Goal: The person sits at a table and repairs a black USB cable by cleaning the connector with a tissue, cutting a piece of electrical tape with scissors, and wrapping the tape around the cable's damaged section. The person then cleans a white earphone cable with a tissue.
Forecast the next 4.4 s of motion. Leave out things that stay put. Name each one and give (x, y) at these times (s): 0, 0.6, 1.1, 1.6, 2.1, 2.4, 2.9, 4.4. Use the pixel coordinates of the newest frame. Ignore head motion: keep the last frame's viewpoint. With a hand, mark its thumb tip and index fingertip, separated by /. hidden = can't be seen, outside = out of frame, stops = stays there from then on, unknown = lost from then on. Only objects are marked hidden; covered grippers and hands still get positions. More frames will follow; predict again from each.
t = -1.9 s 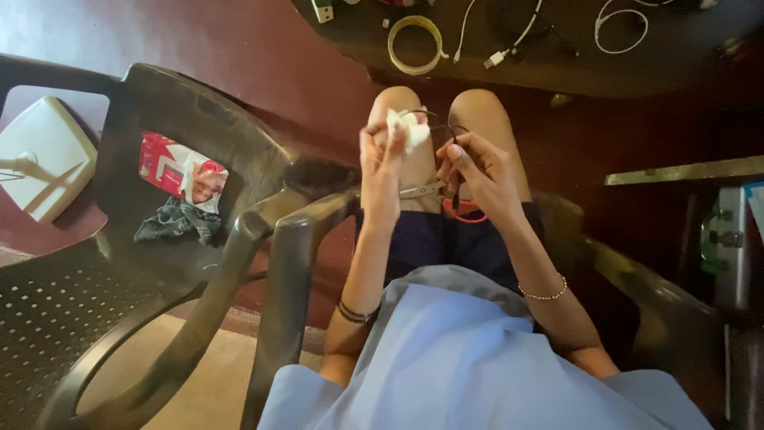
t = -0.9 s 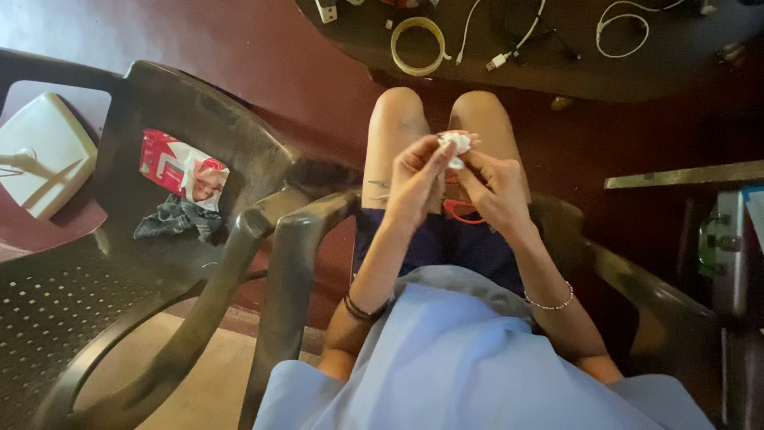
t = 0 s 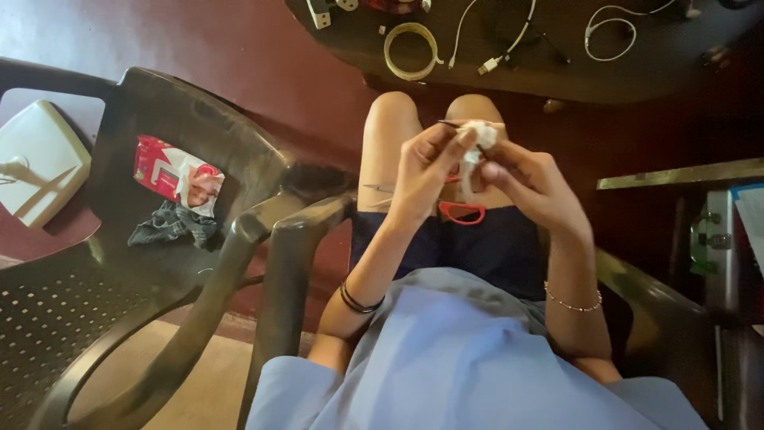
black USB cable: (477, 147) (464, 140) (450, 144) (426, 143) (414, 126) (428, 145) (428, 147) (437, 148)
white tissue: (475, 141) (466, 142) (441, 137) (422, 141) (437, 145) (416, 143) (415, 151) (432, 152)
left hand: (464, 133)/(479, 129) (452, 132)/(469, 131) (425, 127)/(441, 117) (408, 121)/(422, 116) (427, 136)/(442, 132) (408, 130)/(423, 123) (408, 130)/(423, 126) (415, 130)/(428, 123)
right hand: (485, 164)/(478, 156) (482, 155)/(482, 178) (481, 168)/(472, 182) (483, 191)/(473, 193) (447, 160)/(439, 178) (452, 164)/(442, 185) (469, 172)/(462, 192) (472, 167)/(464, 179)

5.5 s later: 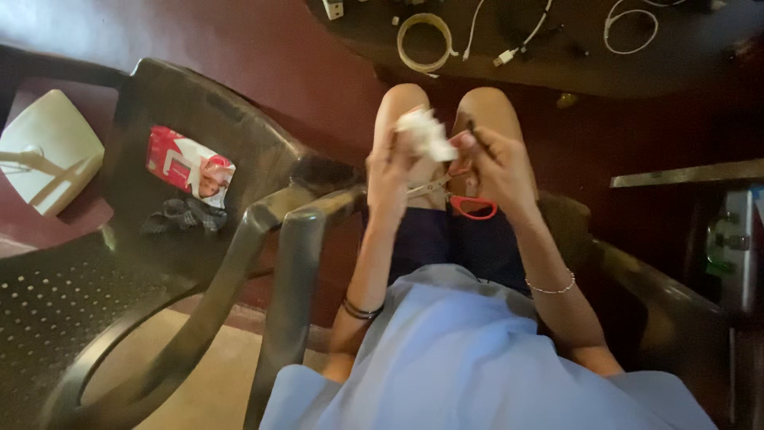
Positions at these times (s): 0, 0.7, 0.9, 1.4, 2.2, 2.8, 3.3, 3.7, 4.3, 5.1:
black USB cable: (480, 140) (458, 145) (452, 147) (550, 120) (600, 81) (589, 93) (491, 131) (449, 89) (487, 118) (473, 151)
white tissue: (425, 135) (463, 145) (439, 135) (425, 147) (480, 76) outside stops
left hand: (414, 141)/(421, 132) (448, 146)/(453, 129) (433, 138)/(447, 134) (409, 139)/(427, 143) (475, 81)/(475, 67) (509, 118)/(516, 137) (448, 101)/(470, 109) (452, 127)/(468, 88) (447, 132)/(487, 129) (472, 147)/(479, 160)
right hand: (472, 151)/(460, 139) (459, 160)/(452, 160) (454, 158)/(446, 169) (590, 44)/(569, 59) (598, 75)/(585, 90) (602, 92)/(584, 93) (492, 127)/(470, 137) (479, 175)/(478, 156) (480, 129)/(479, 111) (484, 154)/(492, 141)

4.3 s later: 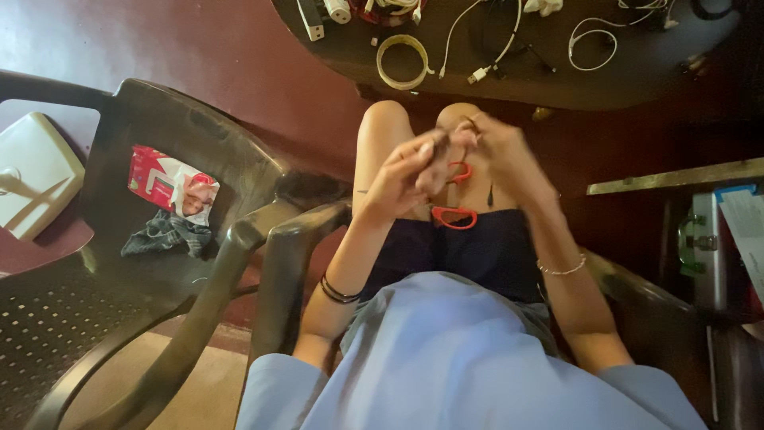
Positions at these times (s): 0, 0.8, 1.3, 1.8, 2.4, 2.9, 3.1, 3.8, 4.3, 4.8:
black USB cable: (466, 129) (454, 161) (447, 160) (432, 144) (433, 142) (433, 150) (432, 148) (387, 143) (378, 138) (395, 87)
roll of cream tape: (402, 62) (402, 62) (402, 62) (402, 62) (402, 62) (402, 62) (402, 62) (411, 75) (426, 144) (429, 143)
left hand: (428, 144)/(465, 140) (454, 157)/(462, 169) (427, 139)/(442, 160) (408, 140)/(424, 145) (414, 142)/(418, 151) (410, 146)/(421, 157) (411, 138)/(422, 154) (364, 146)/(369, 156) (357, 142)/(369, 155) (411, 98)/(398, 98)
right hand: (460, 140)/(459, 123) (464, 164)/(471, 151) (460, 142)/(442, 139) (455, 127)/(446, 117) (454, 123)/(460, 97) (447, 140)/(429, 116) (443, 143)/(429, 120) (439, 83)/(444, 80) (439, 146)/(447, 137) (442, 114)/(439, 100)

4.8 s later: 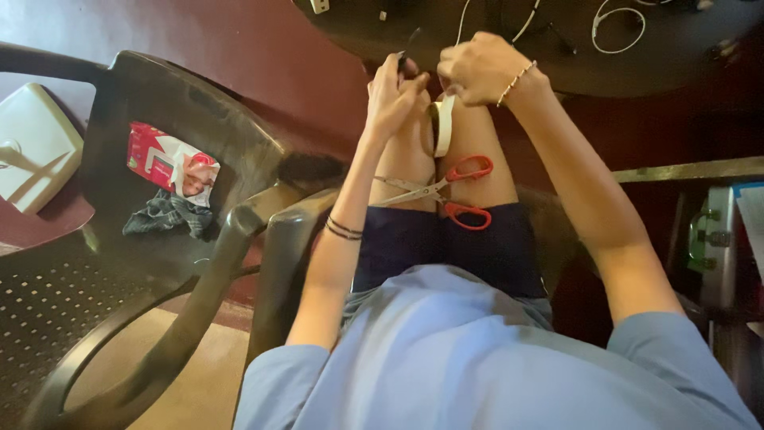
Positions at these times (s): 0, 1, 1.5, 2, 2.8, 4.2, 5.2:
black USB cable: (406, 63) (430, 64) (426, 69) (420, 72) (423, 74) (414, 64) (439, 112)
red-handled scissors: (434, 191) (439, 182) (495, 149) (508, 103) (503, 99) (506, 84) (427, 227)
small piece of cream tape: hidden hidden hidden hidden hidden (435, 68) (454, 106)
left hand: (423, 76)/(409, 76) (448, 76)/(438, 76) (442, 82)/(434, 81) (438, 83)/(429, 84) (443, 85)/(433, 87) (434, 63)/(432, 66) (435, 107)/(445, 113)
right hand: (455, 94)/(454, 79) (481, 204)/(471, 170) (521, 178)/(507, 153) (539, 122)/(534, 103) (530, 119)/(525, 101) (536, 103)/(530, 91) (472, 117)/(456, 121)

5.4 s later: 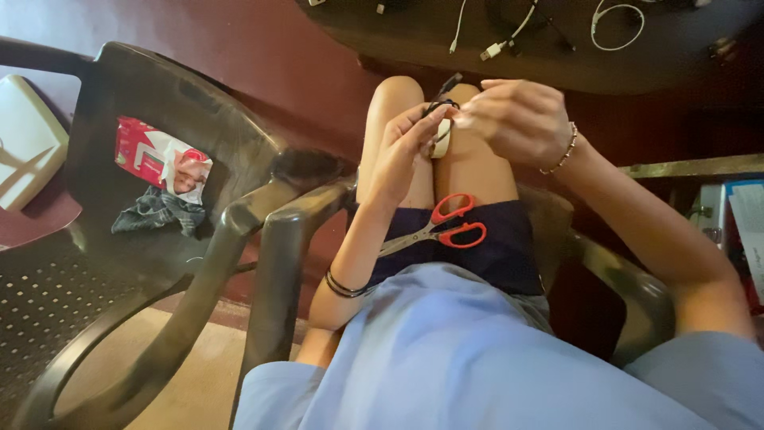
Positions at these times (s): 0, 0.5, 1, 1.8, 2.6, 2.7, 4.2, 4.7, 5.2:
black USB cable: (442, 116) (451, 130) (464, 108) (461, 107) (464, 116) (466, 114) (467, 114) (462, 116) (472, 119)
small piece of cream tape: (462, 119) (451, 86) (478, 47) (493, 46) hidden hidden (475, 111) (471, 106) (475, 120)
left hand: (435, 112)/(451, 118) (442, 120)/(462, 123) (438, 109)/(449, 121) (442, 95)/(447, 116) (448, 109)/(447, 120) (451, 114)/(448, 122) (450, 107)/(454, 109) (446, 103)/(458, 104) (455, 127)/(468, 112)
right hand: (468, 117)/(459, 117) (465, 75)/(475, 65) (501, 49)/(503, 42) (458, 103)/(476, 94) (465, 103)/(490, 84) (470, 103)/(498, 86) (472, 108)/(485, 121) (460, 115)/(475, 113) (478, 109)/(491, 101)

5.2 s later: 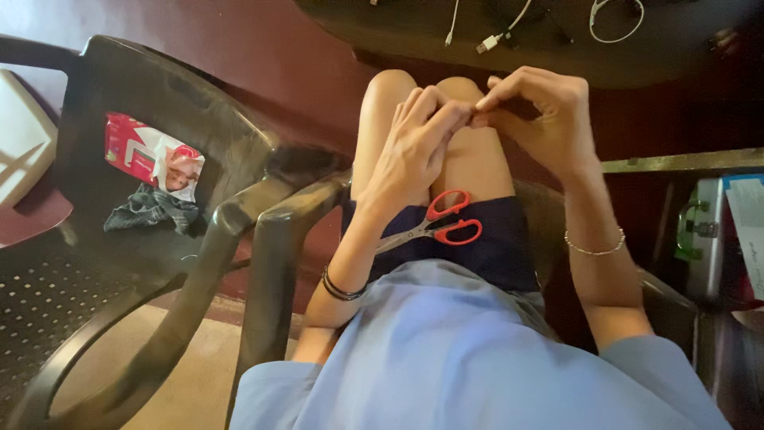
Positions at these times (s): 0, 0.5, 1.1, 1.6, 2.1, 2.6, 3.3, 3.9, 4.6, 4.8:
black USB cable: (470, 119) (475, 135) (473, 144) (463, 129) (454, 137) (448, 139) (448, 133) (447, 128) (448, 125) outside
small piece of cream tape: (473, 120) (477, 133) (477, 147) (463, 127) (458, 124) hidden hidden hidden hidden hidden
left hand: (453, 128)/(467, 113) (458, 152)/(469, 131) (460, 152)/(468, 140) (456, 128)/(452, 120) (446, 134)/(447, 119) (440, 126)/(440, 116) (448, 123)/(446, 105) (439, 126)/(440, 111) (435, 101)/(429, 111) (390, 14)/(400, 3)
right hand: (477, 110)/(489, 102) (484, 122)/(519, 104) (478, 142)/(480, 124) (470, 129)/(469, 120) (459, 123)/(445, 135) (456, 121)/(444, 142) (453, 125)/(445, 137) (452, 129)/(452, 119) (460, 104)/(459, 93) (483, 87)/(487, 64)

